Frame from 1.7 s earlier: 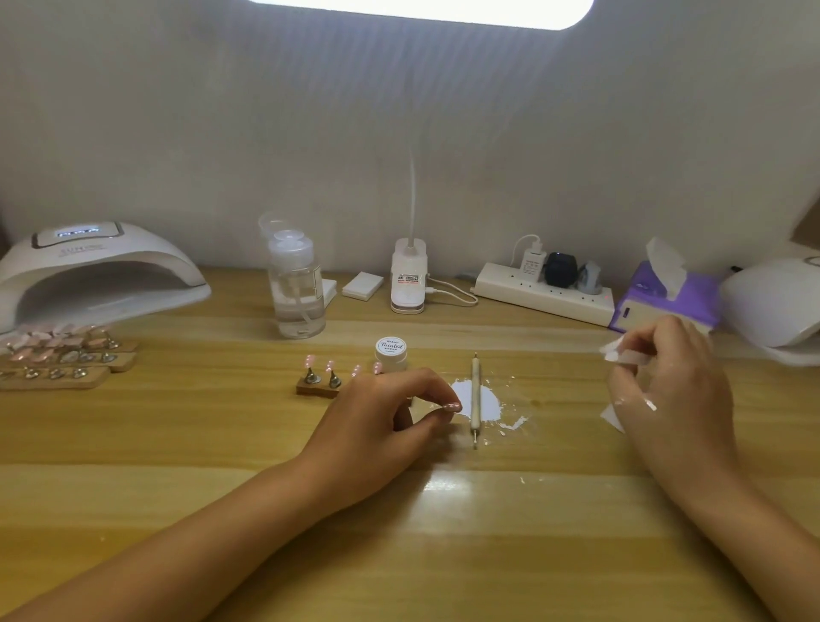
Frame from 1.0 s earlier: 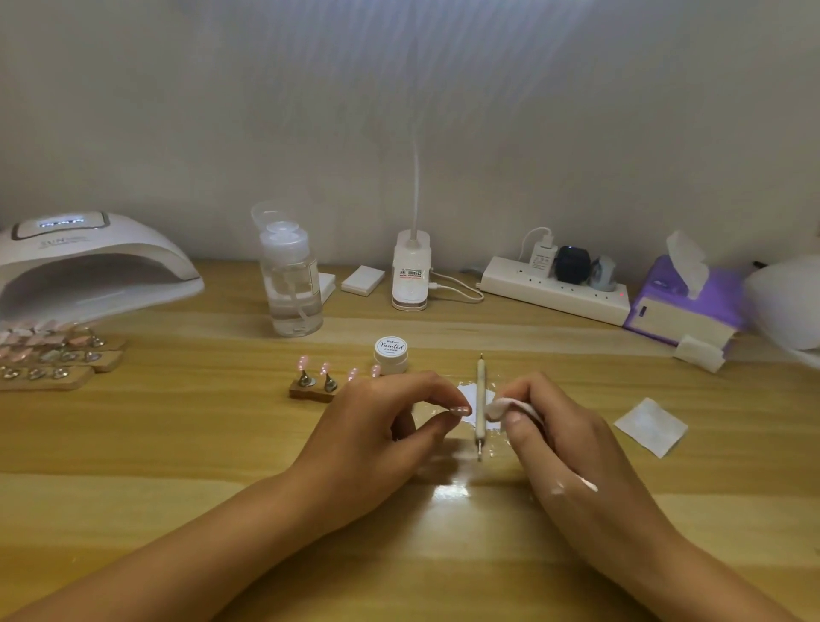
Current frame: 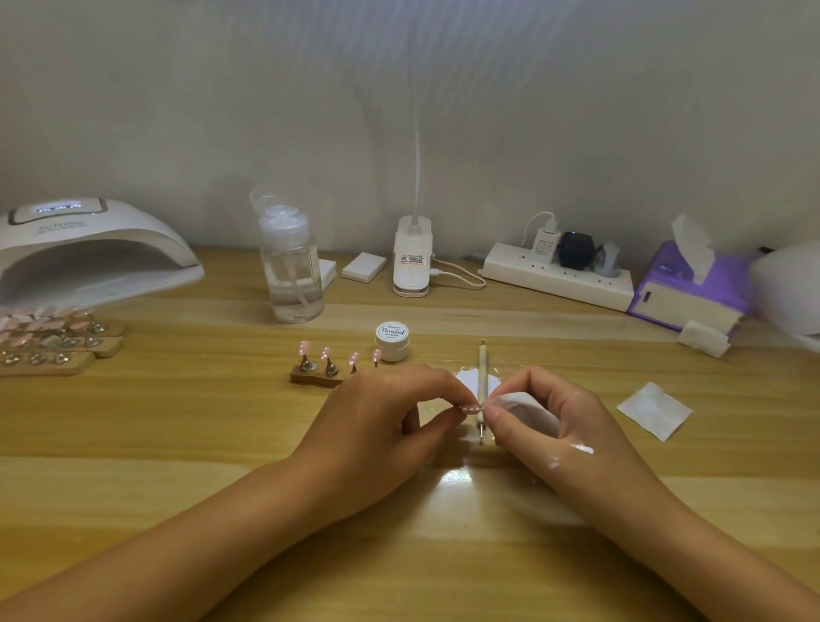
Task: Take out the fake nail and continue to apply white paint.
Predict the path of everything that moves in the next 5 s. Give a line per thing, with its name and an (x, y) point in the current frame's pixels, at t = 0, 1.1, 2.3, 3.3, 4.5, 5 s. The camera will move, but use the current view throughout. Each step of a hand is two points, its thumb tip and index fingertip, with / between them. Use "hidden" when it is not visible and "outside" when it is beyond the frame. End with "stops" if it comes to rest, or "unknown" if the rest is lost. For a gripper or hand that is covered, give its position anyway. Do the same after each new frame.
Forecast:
white dotting pen: (483, 387) (483, 387) (483, 387) (503, 383) (547, 375) (548, 408)
creased white wipe: (523, 409) (524, 411) (500, 404) hidden hidden hidden
left hand: (460, 414)/(474, 405) (466, 423)/(475, 413) (465, 413)/(473, 405) (461, 423)/(464, 419) (455, 419)/(462, 415) (455, 415)/(460, 410)
right hand: (481, 409)/(487, 423) (479, 412)/(490, 424) (523, 411)/(498, 397) (499, 416)/(535, 428) (570, 377)/(587, 395) (575, 431)/(592, 435)

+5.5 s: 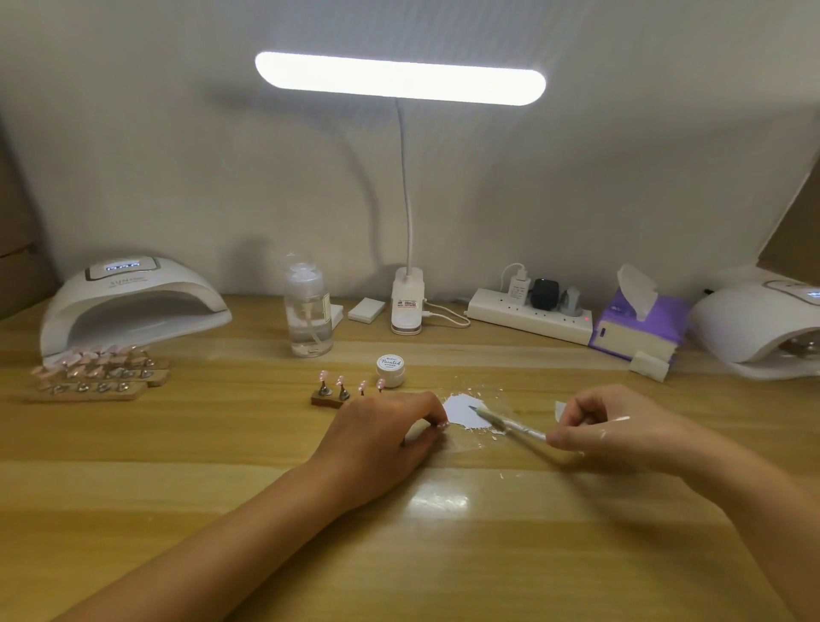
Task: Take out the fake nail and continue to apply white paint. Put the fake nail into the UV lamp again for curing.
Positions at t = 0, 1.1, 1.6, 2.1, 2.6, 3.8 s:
pink fake nail on metal stand: (443, 426) (433, 396) (411, 377) (401, 393) (404, 392) hidden
wooden holder with fake nails: (337, 400) (337, 400) (337, 400) (337, 400) (329, 399) outside
left hand: (440, 424)/(445, 419) (431, 403)/(421, 374) (342, 355)/(338, 328) (301, 341)/(307, 344) (301, 342)/(314, 352) (355, 320)/(379, 349)
right hand: (540, 438)/(556, 444) (429, 405)/(432, 387) (405, 379)/(406, 376) (387, 396)/(396, 382) (388, 395)/(399, 383) (803, 402)/(818, 427)

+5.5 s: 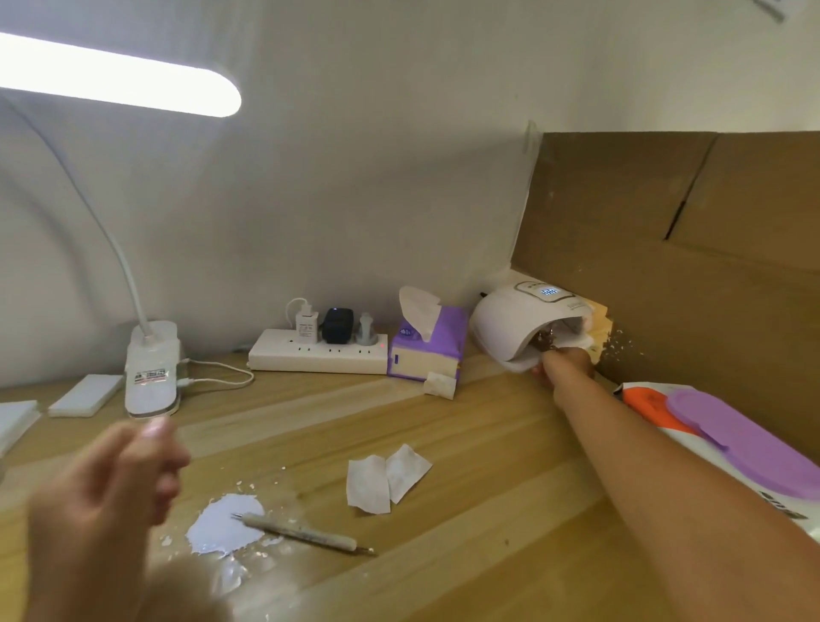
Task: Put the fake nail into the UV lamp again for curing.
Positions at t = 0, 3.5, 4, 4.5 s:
wooden holder with fake nails: (545, 341) hidden hidden (568, 364)

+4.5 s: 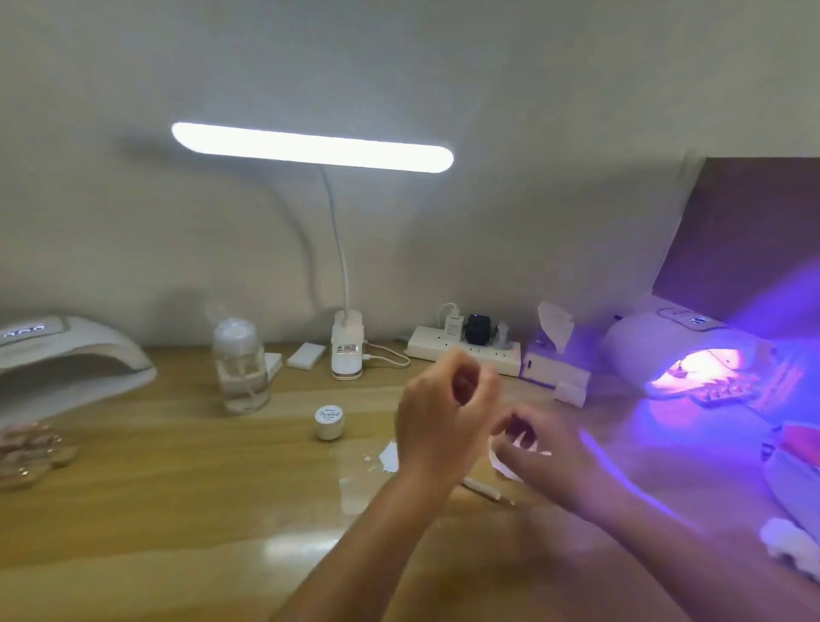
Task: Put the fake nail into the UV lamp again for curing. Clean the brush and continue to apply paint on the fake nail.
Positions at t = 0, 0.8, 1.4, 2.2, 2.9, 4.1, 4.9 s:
white dotting pen: (480, 489) (447, 463) (466, 434) (379, 418) (168, 369) stops
left hand: (490, 370)/(480, 395) (349, 488)/(347, 451) (342, 489)/(344, 455) (395, 453)/(406, 450) (214, 389)/(211, 397) (219, 383)/(212, 393) (220, 381)/(214, 393)
right hand: (497, 440)/(493, 435) (489, 481)/(498, 488) (504, 438)/(496, 448) (403, 465)/(390, 480) (368, 371)/(368, 370) (313, 340)/(305, 342) (301, 349)/(309, 354)

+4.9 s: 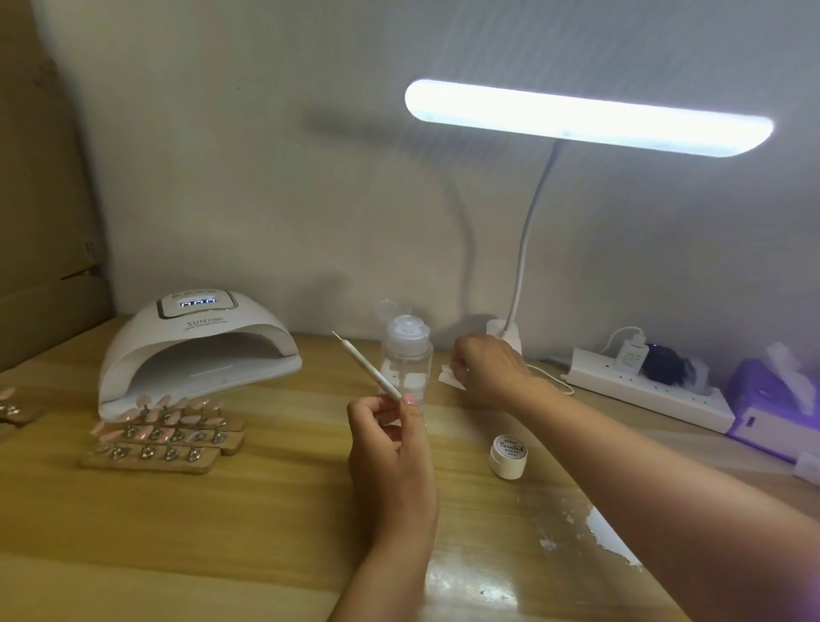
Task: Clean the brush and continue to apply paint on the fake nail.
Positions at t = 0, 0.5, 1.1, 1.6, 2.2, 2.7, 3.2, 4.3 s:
white dotting pen: (373, 371) (371, 370) (367, 372) (372, 374) (519, 366) (659, 416) (723, 468) (773, 533)
square white cleaning pad: hidden (450, 358) (405, 322) (393, 324) (542, 365) (649, 415) (702, 445) (760, 456)
left hand: (406, 391)/(401, 404) (406, 390)/(402, 403) (404, 396)/(406, 404) (397, 400)/(406, 397) (527, 414)/(526, 408) (651, 476)/(663, 472) (694, 507)/(738, 521) (762, 577)/(775, 578)
right hand: (457, 359)/(461, 366) (452, 352)/(458, 354) (417, 311)/(420, 310) (407, 334)/(398, 330) (560, 364)/(524, 359) (653, 429)/(625, 430) (738, 433)/(722, 483) (808, 462)/(744, 483)

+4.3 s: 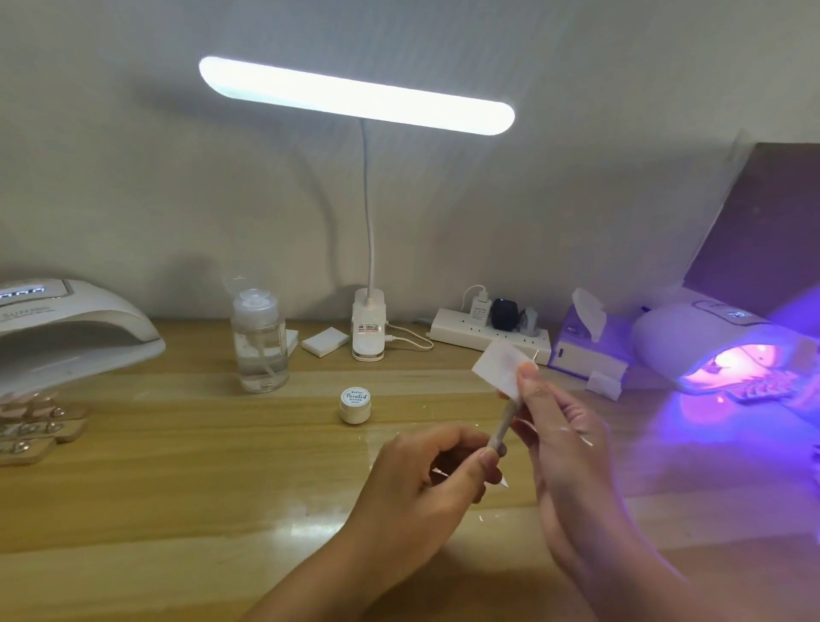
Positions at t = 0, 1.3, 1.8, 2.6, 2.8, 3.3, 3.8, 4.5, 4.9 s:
white dotting pen: (506, 421) (482, 377) (495, 413) (508, 433) (495, 423) (486, 416) (472, 416) (411, 395) (363, 368)
square white cleaning pad: (502, 367) (452, 404) (490, 382) (516, 365) (513, 360) (568, 352) (467, 399) (417, 439) (441, 421)
left hand: (494, 452)/(506, 451) (454, 429)/(479, 445) (488, 447)/(496, 461) (494, 465)/(509, 480) (482, 456)/(497, 471) (485, 448)/(498, 460) (464, 428)/(481, 431) (394, 359)/(416, 363) (332, 331)/(350, 331)
right hand: (527, 366)/(494, 389) (461, 406)/(432, 424) (503, 385)/(477, 396) (535, 365)/(516, 393) (541, 365)/(503, 370) (569, 359)/(554, 358) (457, 398)/(448, 427) (425, 427)/(408, 463) (453, 413)/(427, 447)

